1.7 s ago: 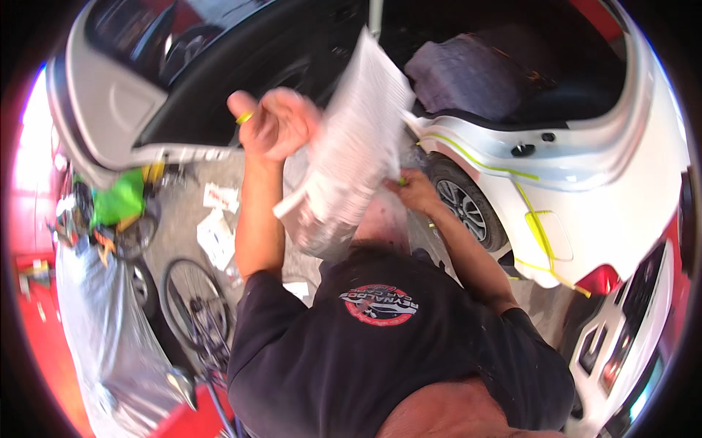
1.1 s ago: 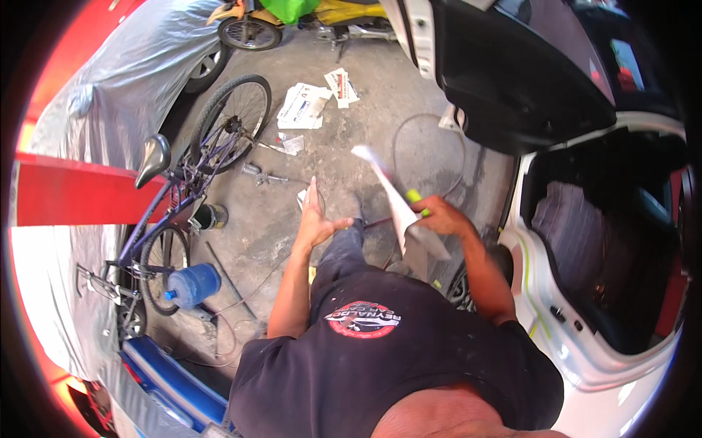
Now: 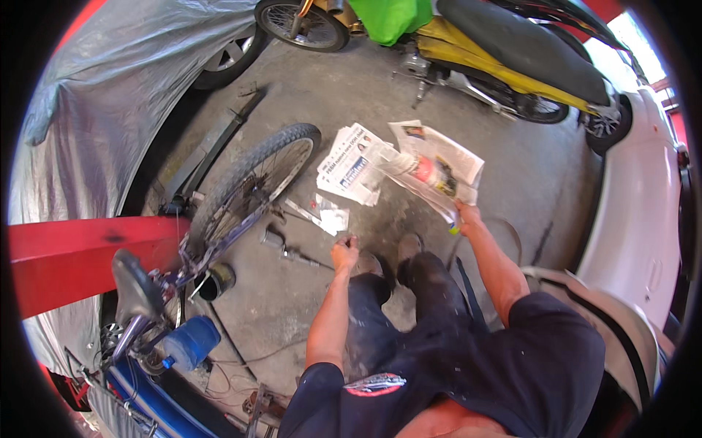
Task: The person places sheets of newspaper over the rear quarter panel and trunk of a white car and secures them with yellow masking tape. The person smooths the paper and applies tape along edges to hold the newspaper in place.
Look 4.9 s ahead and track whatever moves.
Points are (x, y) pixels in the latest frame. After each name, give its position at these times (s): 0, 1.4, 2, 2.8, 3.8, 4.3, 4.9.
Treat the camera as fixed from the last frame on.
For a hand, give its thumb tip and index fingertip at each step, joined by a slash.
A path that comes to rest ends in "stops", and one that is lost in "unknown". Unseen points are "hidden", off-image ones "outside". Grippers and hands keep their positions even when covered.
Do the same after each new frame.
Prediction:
yellow masking tape roll: (454, 227) (439, 192) (435, 185) (432, 173) (437, 234) (491, 356) outside
folded newspaper with red advert: (433, 168) (422, 160) stops
News/Sports newspaper sheet: (353, 166) (350, 165) (352, 170) (357, 142) (440, 250) (461, 345) outside
left hand: (355, 235)/(351, 238) (323, 180)/(325, 184) (347, 191)/(337, 195) (367, 173)/(363, 169) (401, 196)/(422, 206) (435, 311)/(422, 319) outside
right hand: (455, 197)/(455, 198) (420, 191)/(429, 183) (417, 191)/(424, 177) (412, 182)/(419, 168) (417, 220)/(413, 243) (480, 349)/(471, 350) outside

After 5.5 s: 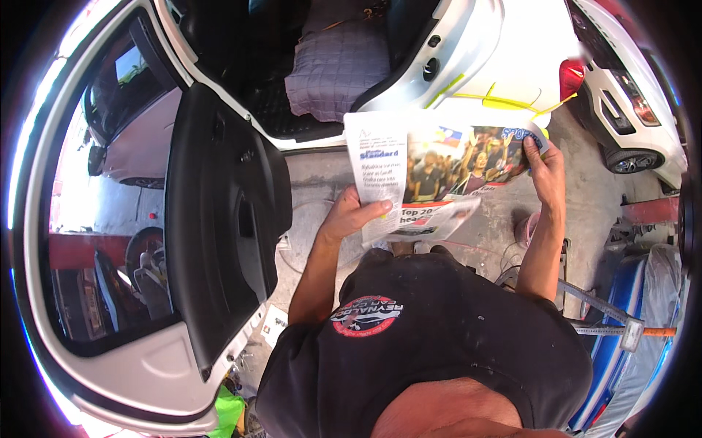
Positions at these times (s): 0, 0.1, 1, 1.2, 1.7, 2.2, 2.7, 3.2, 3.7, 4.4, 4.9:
yellow masking tape roll: hidden hidden (424, 141) (446, 141) (461, 105) (602, 10) outside outside outside hidden hidden
News/Sports newspaper sheet: (439, 170) (440, 161) (363, 111) (390, 117) (385, 95) outside outside outside outside hidden hidden
News/Opinion newspaper sheet: hidden hidden hidden hidden hidden (533, 3) outside outside outside outside outside
left hand: (386, 205)/(393, 187) (385, 190)/(394, 177) (396, 163)/(394, 153) (399, 167)/(402, 171) (425, 138)/(425, 131) outside outside outside outside (199, 10)/outside outside
right hand: (524, 141)/(516, 136) (526, 132)/(520, 129) (385, 161)/(392, 142) (413, 148)/(411, 141) (417, 125)/(427, 102) outside outside outside outside outside unknown

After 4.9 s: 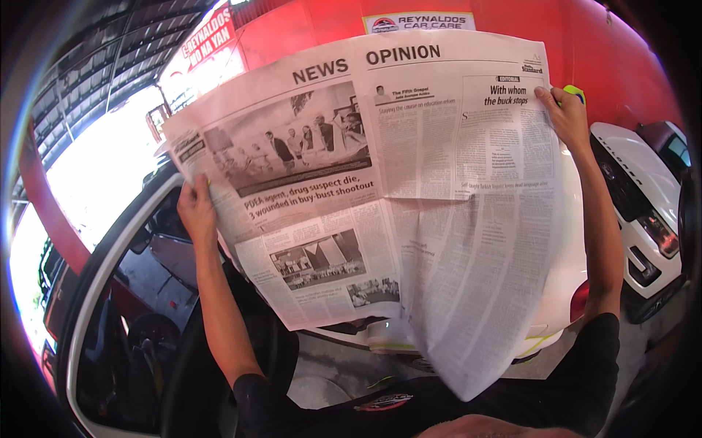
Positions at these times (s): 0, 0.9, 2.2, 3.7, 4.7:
yellow masking tape roll: (574, 96) (581, 152) (468, 61) (431, 30) (332, 49)
News/Opinion newspaper sheet: (382, 199) (393, 192) (387, 191) (373, 177) (368, 178)
left hand: (201, 177)/(206, 173) (246, 113)/(248, 107) (257, 101)/(250, 102) (381, 104)/(347, 61) (269, 65)/(274, 62)
right hand: (537, 89)/(543, 102) (568, 120)/(564, 114) (411, 91)/(413, 68) (392, 48)/(385, 34) (343, 63)/(337, 46)

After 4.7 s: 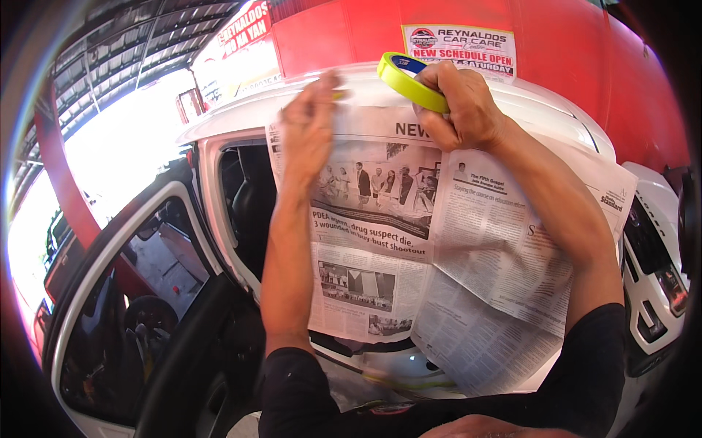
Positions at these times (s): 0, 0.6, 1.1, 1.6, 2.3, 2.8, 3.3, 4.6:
yellow masking tape roll: (415, 81) (404, 84) (400, 85) (408, 74) (453, 70) (461, 81) (459, 81) hidden
News/Opinion newspaper sheet: (433, 257) (424, 261) (426, 261) (422, 250) (422, 250) (422, 250) (422, 250) (431, 243)
left hand: (322, 82)/(324, 77) (353, 77)/(353, 76) (366, 86)/(365, 82) (211, 101)/(219, 103) (266, 92)/(264, 96) (273, 93)/(269, 98) (273, 97)/(265, 101) (367, 109)/(300, 90)
right hand: (424, 103)/(424, 80) (412, 108)/(401, 86) (406, 113)/(393, 93) (403, 68)/(401, 38) (445, 51)/(429, 32) (453, 73)/(435, 60) (450, 75)/(435, 61) (487, 94)/(451, 82)

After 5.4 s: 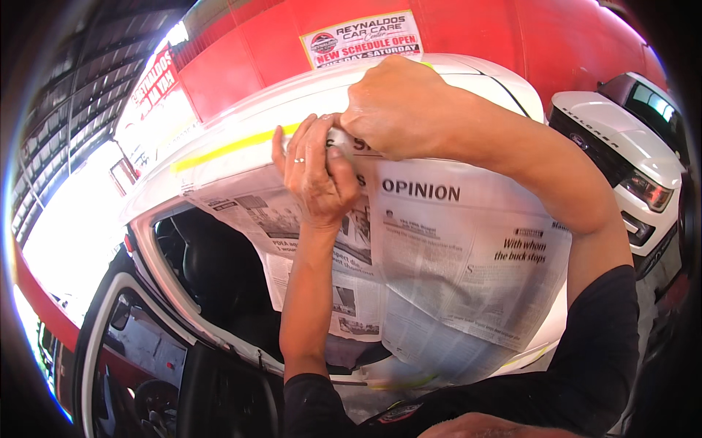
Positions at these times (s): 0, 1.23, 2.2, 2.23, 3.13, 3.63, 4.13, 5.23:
yellow masking tape roll: hidden (579, 158) hidden hidden (554, 189) (556, 194) (643, 141) (465, 23)
News/Sports newspaper sheet: (236, 170) (426, 157) (192, 219) stops
News/Opinion newspaper sheet: (384, 268) (420, 268) (421, 263) (423, 264) (409, 271) (383, 290) (462, 305) (370, 262)
left hand: (331, 144)/(326, 119) (353, 154)/(321, 124) (347, 158)/(316, 129) (347, 158)/(317, 129) (340, 152)/(309, 127) (359, 156)/(320, 128) (308, 277)/(297, 259) (269, 151)/(227, 148)
right hand: (365, 128)/(376, 126) (565, 151)/(564, 144) (522, 150)/(532, 153) (521, 149)/(530, 152) (543, 191)/(544, 176) (545, 204)/(556, 180) (641, 158)/(649, 127) (448, 45)/(457, 12)

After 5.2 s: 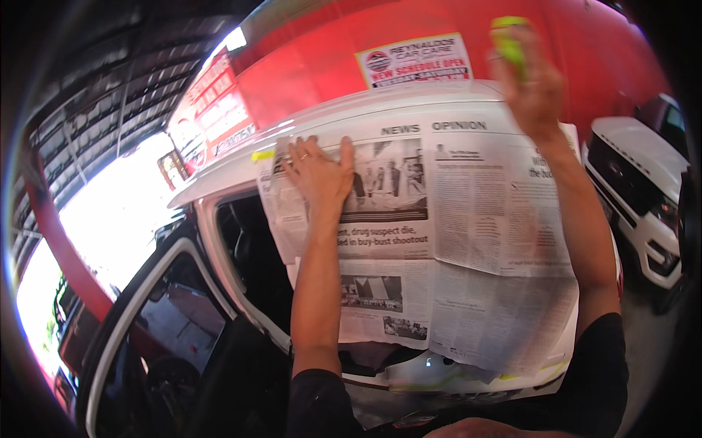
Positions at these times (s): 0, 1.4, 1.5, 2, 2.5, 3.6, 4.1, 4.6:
yellow masking tape roll: (510, 44) (371, 100) (367, 102) (389, 92) (400, 101) (397, 100) (446, 105) (423, 113)
News/Opinion newspaper sheet: (430, 246) (422, 240) (423, 238) (420, 232) (420, 232) (426, 228) (431, 224) (437, 229)
left hand: (351, 140)/(312, 135) (363, 123)/(355, 117) (347, 118)/(341, 115) (277, 135)/(277, 138) (282, 136)/(280, 140) (342, 145)/(289, 134) (341, 147)/(287, 135) (412, 141)/(376, 113)
right hand: (499, 61)/(503, 35) (368, 128)/(353, 99) (365, 129)/(352, 99) (378, 73)/(374, 64) (382, 85)/(380, 82) (381, 91)/(379, 87) (421, 106)/(423, 103) (407, 113)/(408, 112)

